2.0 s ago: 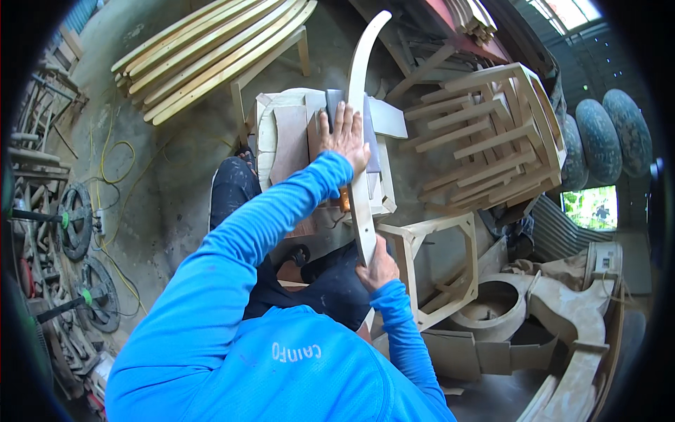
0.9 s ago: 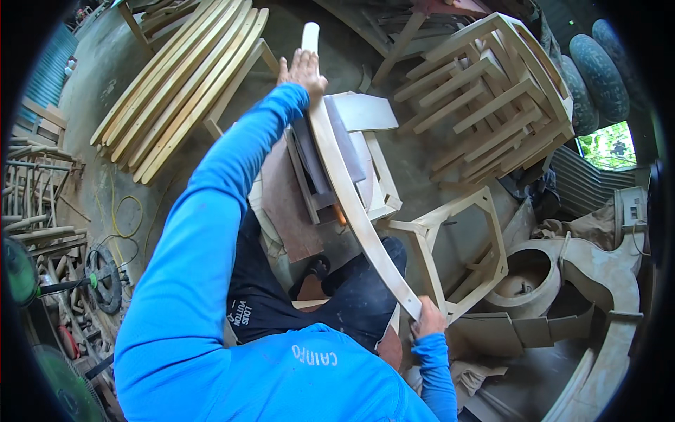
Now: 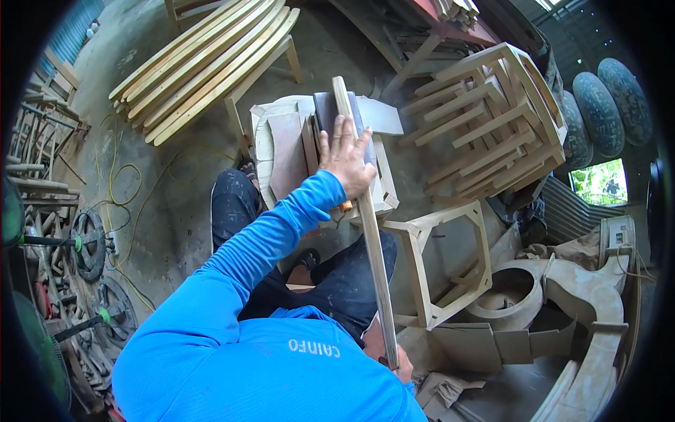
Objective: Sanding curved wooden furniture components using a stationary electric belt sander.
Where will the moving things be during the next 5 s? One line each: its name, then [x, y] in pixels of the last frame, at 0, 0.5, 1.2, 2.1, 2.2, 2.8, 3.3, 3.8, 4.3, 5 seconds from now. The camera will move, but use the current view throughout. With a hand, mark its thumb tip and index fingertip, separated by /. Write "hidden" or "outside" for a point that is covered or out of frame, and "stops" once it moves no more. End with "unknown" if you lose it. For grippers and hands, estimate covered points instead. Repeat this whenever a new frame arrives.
long curved wooden slat: [369, 222] [357, 132] [388, 212] [378, 201] [380, 208] [354, 163] [357, 158] [358, 128] [336, 107] [345, 147]
left hand: [366, 162]/[361, 126] [338, 72]/[334, 59] [381, 163]/[374, 129] [368, 139]/[357, 111] [373, 154]/[365, 123] [342, 90]/[334, 69] [352, 107]/[340, 78] [342, 60]/[332, 44] [334, 71]/[317, 51] [351, 113]/[334, 83]
right hand: [378, 358]/[393, 342] [372, 256]/[389, 231] [379, 358]/[398, 349] [383, 342]/[401, 329] [382, 350]/[399, 337] [366, 296]/[380, 279] [364, 289]/[377, 274] [363, 241]/[378, 222] [349, 193]/[365, 170] [343, 250]/[357, 228]

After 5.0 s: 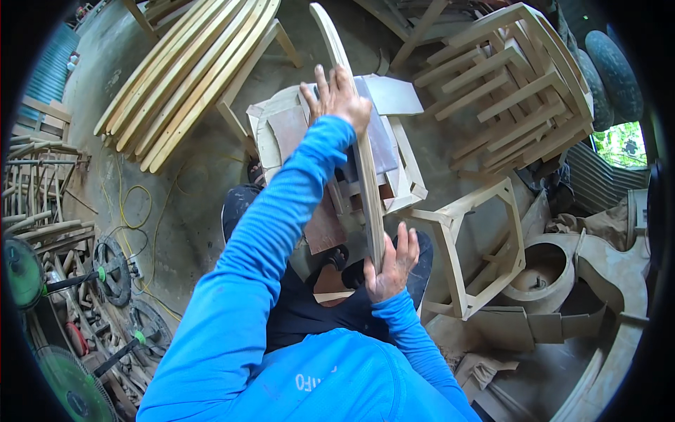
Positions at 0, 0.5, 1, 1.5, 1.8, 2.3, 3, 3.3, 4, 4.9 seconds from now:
long curved wooden slat: [362, 142] [342, 64] [342, 40] [348, 62] [363, 114] [369, 171] [346, 71] [346, 44] [378, 62] [373, 177]
left hand: [362, 98]/[335, 65] [334, 26]/[309, 12] [339, 18]/[314, 19] [347, 41]/[318, 27] [364, 88]/[338, 57] [383, 198]/[363, 153] [343, 39]/[317, 23] [340, 22]/[322, 15] [377, 44]/[351, 19] [373, 145]/[357, 99]
right hand: [372, 259]/[386, 235] [356, 143]/[367, 115] [337, 74]/[349, 57] [360, 128]/[374, 104] [378, 207]/[392, 181] [384, 297]/[392, 277] [358, 132]/[372, 106] [356, 86]/[366, 66] [384, 116]/[398, 95] [383, 311]/[393, 293]

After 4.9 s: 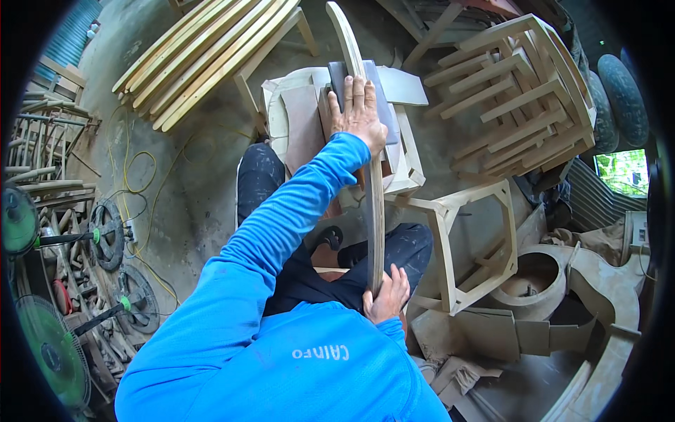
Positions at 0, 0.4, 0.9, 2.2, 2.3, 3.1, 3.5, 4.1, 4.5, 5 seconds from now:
long curved wooden slat: [372, 153] [369, 106] [354, 44] [281, 38] [275, 41] [254, 63] [260, 73] [237, 56] [340, 89] [380, 148]
left hand: [376, 123]/[365, 81] [369, 67]/[356, 37] [346, 14]/[321, 0] outside outside [191, 13]/[240, 6] [204, 25]/[255, 16] [234, 79]/[281, 77] [353, 87]/[340, 54] [384, 127]/[369, 85]
right hand: [370, 290]/[381, 271] [372, 215]/[390, 190] [364, 107]/[381, 88] outside outside outside outside [352, 247]/[369, 207] [363, 269]/[384, 246] [379, 275]/[398, 256]

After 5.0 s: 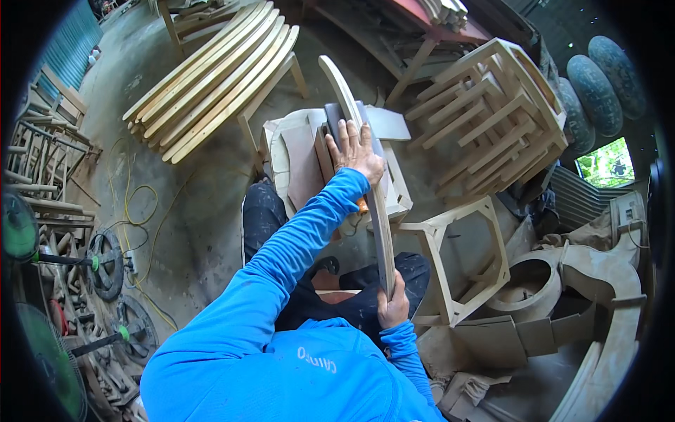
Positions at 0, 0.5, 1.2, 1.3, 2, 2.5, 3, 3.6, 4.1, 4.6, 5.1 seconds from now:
long curved wooden slat: [371, 174] [359, 136] [364, 165] [363, 156] [350, 97] [348, 73] [374, 88] [366, 163] [366, 139] [352, 103] [342, 76]
left hand: [373, 157]/[358, 122] [354, 103]/[340, 80] [366, 140]/[351, 110] [364, 131]/[349, 102] [341, 64]/[330, 55] [353, 67]/[351, 57] [373, 71]/[358, 58] [381, 192]/[365, 154] [378, 164]/[364, 129] [352, 84]/[337, 66] [342, 62]/[326, 49]
right hand: [380, 287]/[396, 268] [373, 224]/[387, 202] [376, 272]/[388, 249] [377, 262]/[387, 238] [363, 160]/[370, 137] [349, 105]/[359, 91] [370, 119]/[380, 104] [378, 275]/[387, 252] [377, 250]/[386, 227] [359, 150]/[369, 128] [344, 106]/[353, 91]

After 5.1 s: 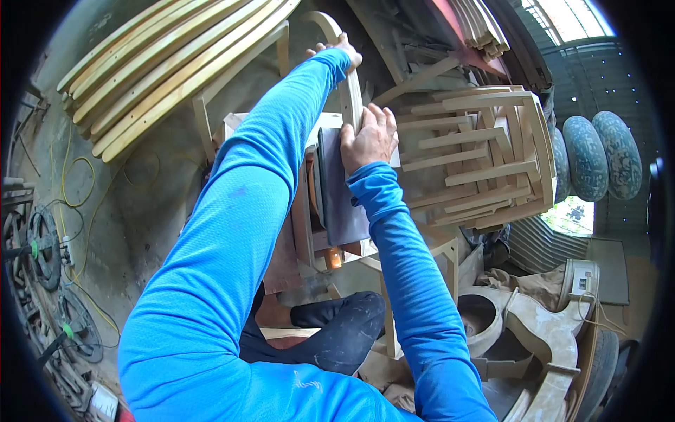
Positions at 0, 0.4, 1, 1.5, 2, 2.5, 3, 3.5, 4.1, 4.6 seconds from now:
long curved wooden slat: [350, 79] [354, 143] [365, 280] [349, 199] [521, 183] [400, 292] [356, 294] [341, 214] [340, 226] [346, 194]
left hand: [353, 58]/[337, 34] [353, 111]/[344, 75] [374, 257]/[368, 204] [359, 145]/[312, 99] [564, 202]/[571, 138] [388, 318]/[407, 300] [379, 248]/[366, 198] [348, 137]/[343, 95] [342, 166]/[333, 114] [349, 132]/[334, 87]
right hand: [346, 129]/[363, 110] [345, 220]/[367, 195] [357, 385]/[368, 371] [357, 338]/[374, 320] [404, 370]/[442, 368] [393, 379]/[420, 369] [352, 380]/[362, 372] [340, 327]/[355, 309] [337, 331]/[353, 317] [345, 310]/[362, 289]

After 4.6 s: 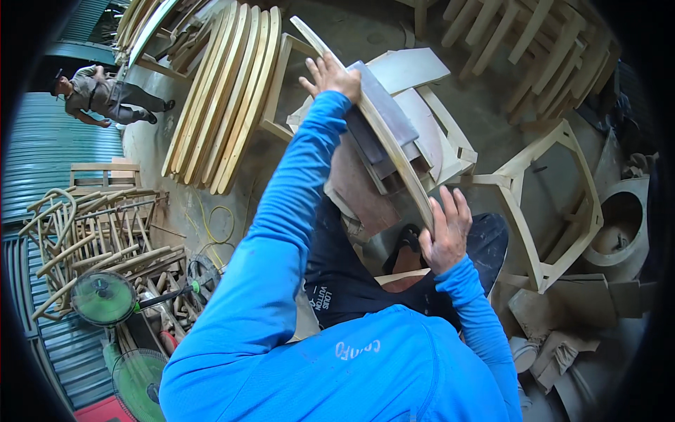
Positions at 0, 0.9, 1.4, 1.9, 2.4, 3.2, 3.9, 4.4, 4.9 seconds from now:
long curved wooden slat: [373, 118] [328, 34] [366, 38] [376, 96] [452, 200] [378, 102] [331, 42] [327, 22] outside
left hand: [354, 72]/[322, 53] [332, 14]/[310, 19] [358, 24]/[340, 16] [384, 89]/[353, 62] [456, 199]/[417, 143] [362, 64]/[338, 42] [312, 5]/[289, 8] [321, 6]/[323, 15] outside
right hand: [430, 230]/[434, 201] [354, 78]/[356, 56] [374, 82]/[376, 59] [430, 197]/[435, 171] [486, 346]/[496, 330] [441, 233]/[445, 206] [376, 108]/[378, 82] [340, 62]/[344, 42] [355, 71]/[372, 26]

